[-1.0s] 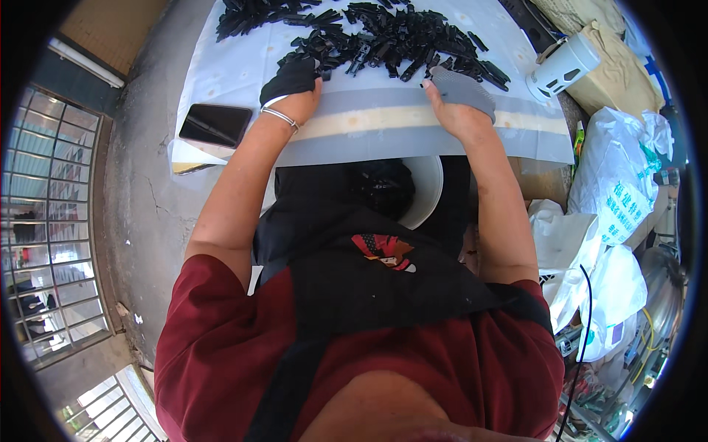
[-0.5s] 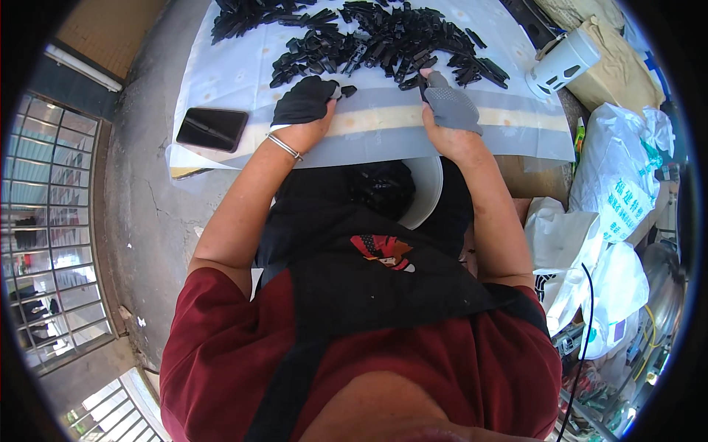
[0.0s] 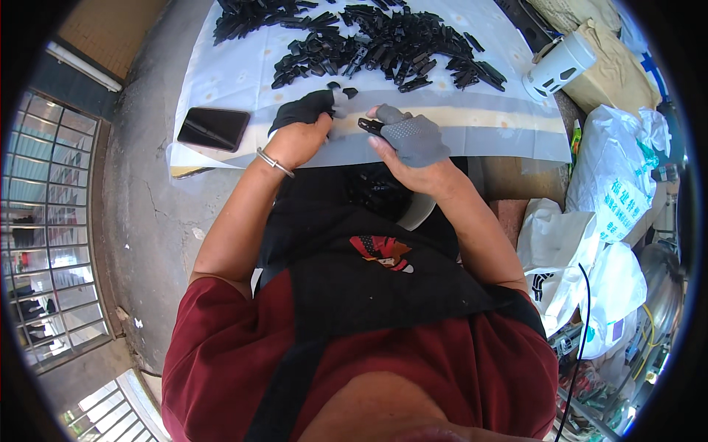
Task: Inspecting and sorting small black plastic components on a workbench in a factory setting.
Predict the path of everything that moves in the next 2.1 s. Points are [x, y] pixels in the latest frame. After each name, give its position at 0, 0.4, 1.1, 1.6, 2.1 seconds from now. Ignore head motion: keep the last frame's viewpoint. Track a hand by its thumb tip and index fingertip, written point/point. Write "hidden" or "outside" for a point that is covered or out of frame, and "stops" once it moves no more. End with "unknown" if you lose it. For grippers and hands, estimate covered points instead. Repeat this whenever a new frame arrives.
long black plastic component: [371, 126] [368, 146] [364, 149] [370, 156] [371, 160]
left hand: [328, 114]/[333, 107] [364, 157]/[367, 141] [359, 130]/[361, 140] [363, 136]/[363, 146] [367, 140]/[367, 147]
right hand: [377, 137]/[374, 116] [367, 158]/[370, 139] [365, 158]/[372, 150] [374, 168]/[380, 161] [374, 168]/[381, 155]

